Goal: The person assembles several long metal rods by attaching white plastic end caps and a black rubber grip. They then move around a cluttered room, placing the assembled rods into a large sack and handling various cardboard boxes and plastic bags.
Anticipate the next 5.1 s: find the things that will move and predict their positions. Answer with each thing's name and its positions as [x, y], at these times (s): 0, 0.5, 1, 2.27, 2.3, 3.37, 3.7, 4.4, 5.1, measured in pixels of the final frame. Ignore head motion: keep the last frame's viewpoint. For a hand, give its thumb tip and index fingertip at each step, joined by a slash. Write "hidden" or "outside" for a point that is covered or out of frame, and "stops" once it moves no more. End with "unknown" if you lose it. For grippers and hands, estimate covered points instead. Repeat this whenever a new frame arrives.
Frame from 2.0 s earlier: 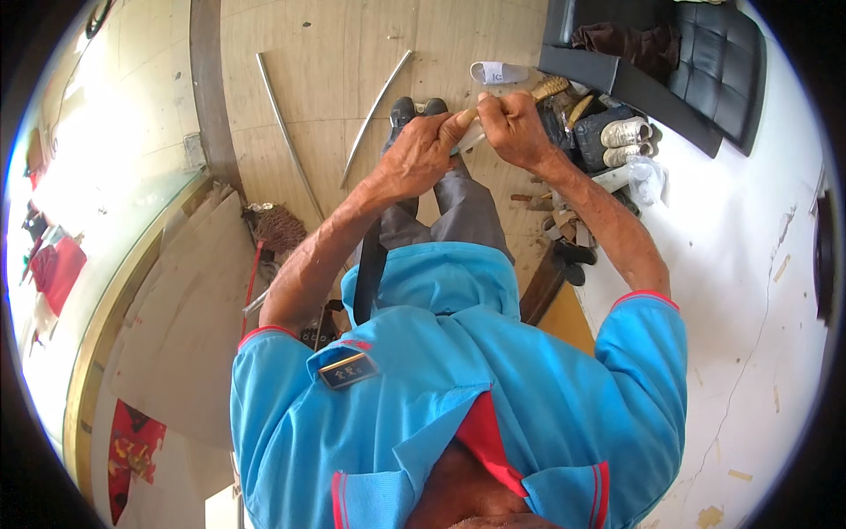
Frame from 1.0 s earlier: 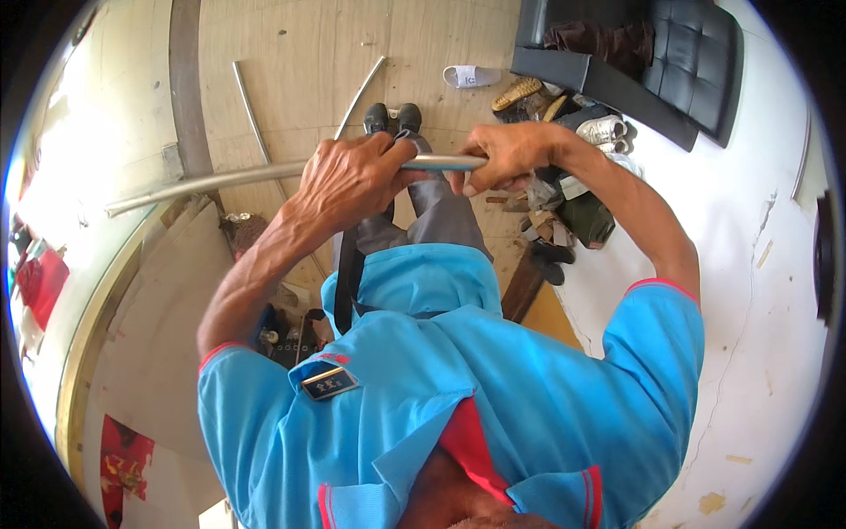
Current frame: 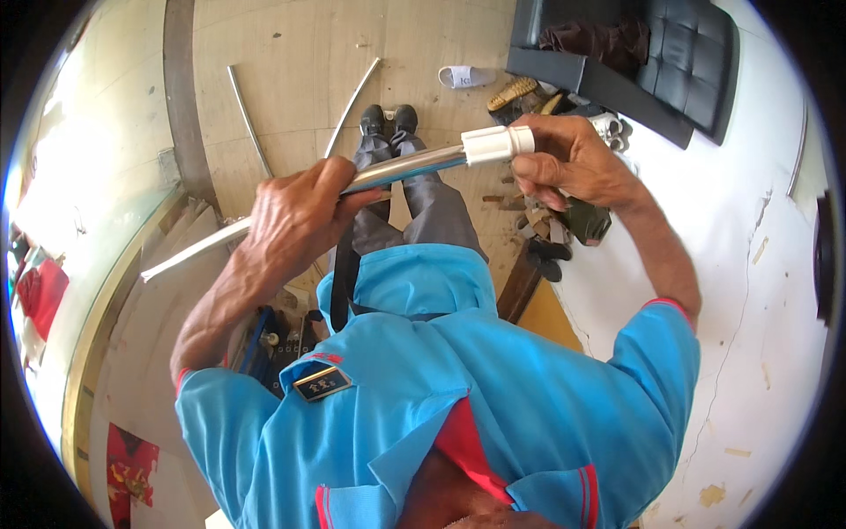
metal rod with white end fitting: [341, 188] [358, 158] [378, 154] [320, 221] [319, 221] [349, 137] [351, 138] [376, 258] [421, 272]
short plain metal rod: [348, 108] [348, 108] [348, 108] [348, 108] [348, 108] [348, 108] [337, 132] [373, 261] [423, 277]
long plain metal rod: [258, 149] [258, 149] [258, 149] [258, 149] [258, 149] [258, 149] [258, 149] [275, 186] [321, 203]
left hand: [374, 202]/[344, 188] [422, 137]/[384, 141] [430, 138]/[404, 143] [324, 244]/[316, 250] [323, 242]/[316, 248] [341, 157]/[337, 146] [342, 161]/[338, 158] [408, 292]/[403, 292] [454, 274]/[454, 275]
right hand: [518, 168]/[501, 162] [533, 63]/[487, 69] [517, 72]/[493, 65] [428, 137]/[427, 138] [426, 146]/[426, 147] [393, 122]/[398, 112] [383, 126]/[388, 120] [274, 172]/[268, 175] [317, 183]/[311, 181]

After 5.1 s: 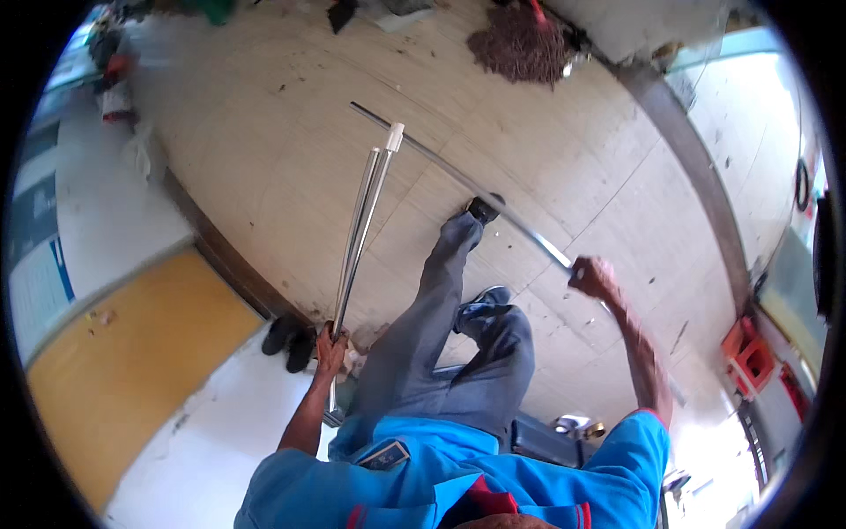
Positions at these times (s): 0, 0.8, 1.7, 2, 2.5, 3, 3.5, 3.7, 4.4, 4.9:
metal rod with white end fitting: [353, 271] [63, 320] [43, 179] [50, 149] [64, 101] [69, 81] [79, 60] [85, 46] hidden hidden
short plain metal rod: [345, 271] [91, 289] [69, 182] [77, 141] [81, 100] [84, 87] [88, 64] [92, 49] [106, 22] [110, 14]
long plain metal rod: [542, 243] [178, 344] [105, 107] [96, 80] [105, 50] [111, 30] [108, 16] hidden outside outside
white plastic end cap: hidden [332, 357] [167, 76] [143, 47] [138, 31] [137, 17] [125, 17] [131, 6] outside outside
left hand: [345, 334]/[342, 330] [168, 308]/[168, 311] [96, 188]/[99, 188] [97, 153]/[101, 150] [95, 102]/[98, 101] [95, 91]/[95, 93] [96, 64]/[98, 62] [99, 50]/[101, 48] [99, 40]/[102, 37] [100, 32]/[104, 28]
right hand: [574, 286]/[578, 275] [300, 390]/[307, 368] [137, 102]/[147, 101] [115, 71]/[123, 71] [119, 47]/[123, 48] [121, 29]/[125, 29] [114, 25]/[117, 24] [120, 13]/[122, 12] outside outside

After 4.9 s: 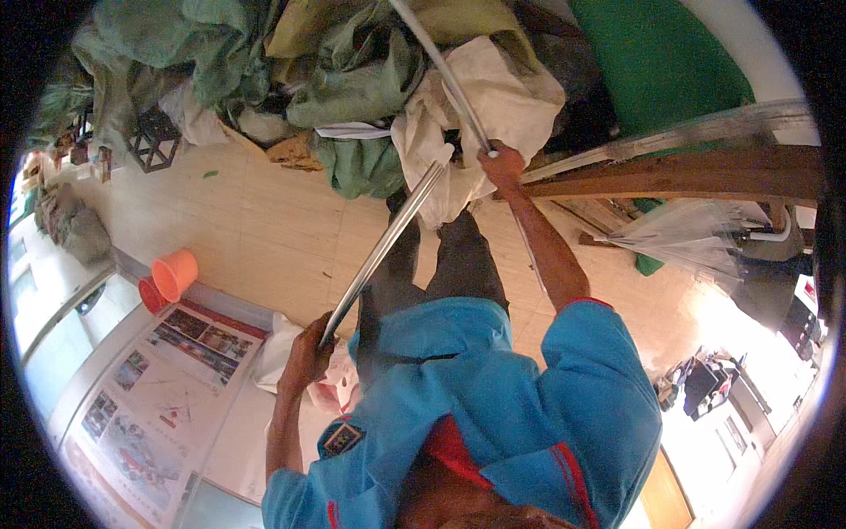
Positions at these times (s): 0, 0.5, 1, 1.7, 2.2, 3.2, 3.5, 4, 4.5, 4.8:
metal rod with white end fitting: [366, 268] [378, 192] [424, 74] [570, 56] [575, 69] [597, 64] stops
short plain metal rod: [371, 271] [358, 199] [397, 81] [556, 58] [549, 60] stops
long plain metal rod: [478, 132] [607, 155] [597, 162] [607, 152] [617, 133] [614, 140] [618, 149] [613, 132] [589, 106] [592, 109]
white plastic end cap: [493, 153] [591, 189] [589, 203] [599, 189] [599, 183] [601, 183] [602, 189] [603, 173] [594, 143] [603, 155]
large white woven sack: [476, 126] [496, 124] [503, 132] [511, 131] [518, 122] [497, 123] [496, 124] [493, 95] [479, 79] [491, 77]
left hand: [335, 341]/[332, 317] [326, 212]/[347, 184] [450, 102]/[447, 100] [540, 101]/[542, 91] [539, 108]/[535, 107] [522, 144]/[526, 134] [439, 129]/[432, 100] outside outside [371, 64]/[379, 67]
right hand: [479, 153]/[488, 147] [572, 172]/[582, 167] [572, 187]/[579, 181] [581, 169]/[584, 169] [586, 164]/[587, 167] [585, 162]/[589, 161] [585, 168]/[589, 168] [585, 152]/[593, 149] [569, 123]/[576, 121] [578, 137]/[582, 138]

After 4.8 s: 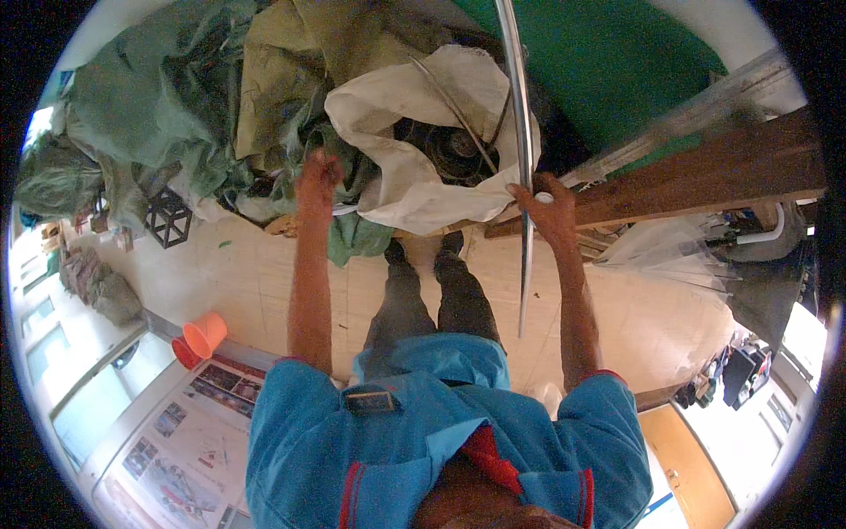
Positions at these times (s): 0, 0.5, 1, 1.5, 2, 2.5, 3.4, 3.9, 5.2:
long plain metal rod: [525, 152] [391, 225] [241, 336] [175, 400] [150, 430] [125, 403] [108, 355] [99, 318] [98, 288]
white plastic end cap: [543, 198] [463, 287] [394, 317] [290, 286] [176, 298] [129, 286] [94, 271] [84, 273] [88, 283]
large white woven sack: [430, 139] [450, 157] [450, 157] [450, 157] hidden hidden hidden hidden hidden
left hand: [316, 157]/[325, 157] [426, 262]/[428, 241] [260, 335]/[270, 331] [170, 390]/[170, 385] [143, 421]/[143, 416] [121, 402]/[122, 395] [106, 345]/[107, 342] [99, 313]/[102, 313] [89, 288]/[91, 288]
right hand: [510, 188]/[521, 185] [437, 299]/[441, 280] [372, 287]/[372, 295] [278, 267]/[278, 281] [170, 293]/[176, 298] [124, 281]/[127, 282] [91, 271]/[95, 271] [82, 273]/[85, 274] [86, 285]/[89, 283]

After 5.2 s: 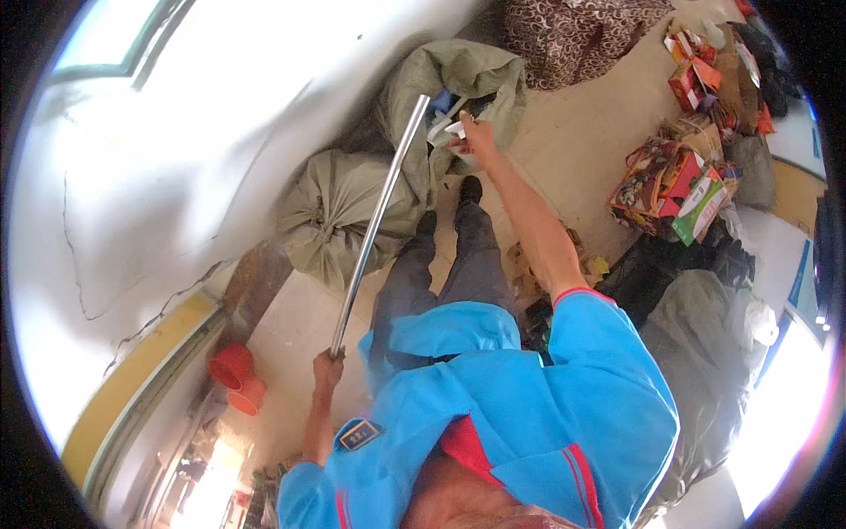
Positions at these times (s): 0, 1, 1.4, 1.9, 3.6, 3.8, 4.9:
long plain metal rod: [357, 278] [454, 227] [499, 204] [582, 152] hidden hidden hidden
left hand: [343, 350]/[339, 358] [398, 279]/[382, 271] [338, 244]/[328, 236] [443, 145]/[433, 135] unknown
right hand: [462, 113]/[458, 127] [560, 172]/[558, 164] [641, 183]/[640, 176] [692, 177]/[696, 164] [717, 44]/[715, 47] [725, 77]/[722, 80] [738, 74]/[736, 77]

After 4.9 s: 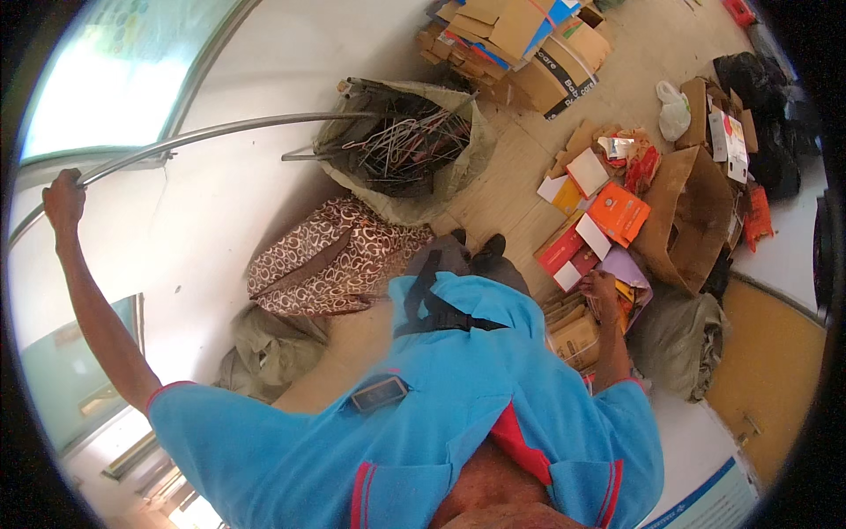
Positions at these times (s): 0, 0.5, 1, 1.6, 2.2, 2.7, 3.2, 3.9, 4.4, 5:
long plain metal rod: [178, 140] [172, 149] [180, 141] [192, 145] [187, 160] [180, 142] [174, 125] [180, 210] [192, 185] [198, 131]
left hand: [70, 190]/[69, 177] [51, 207]/[51, 195] [88, 177]/[88, 169] [162, 175]/[154, 160] [127, 202]/[123, 183] unknown
right hand: [593, 268]/[588, 274] [569, 274]/[570, 284] [571, 257]/[568, 263] [561, 277]/[564, 281] [570, 255]/[567, 261] [559, 265]/[555, 271] [566, 266]/[562, 271] [568, 253]/[565, 259] [561, 246]/[561, 252] [562, 262]/[560, 268]

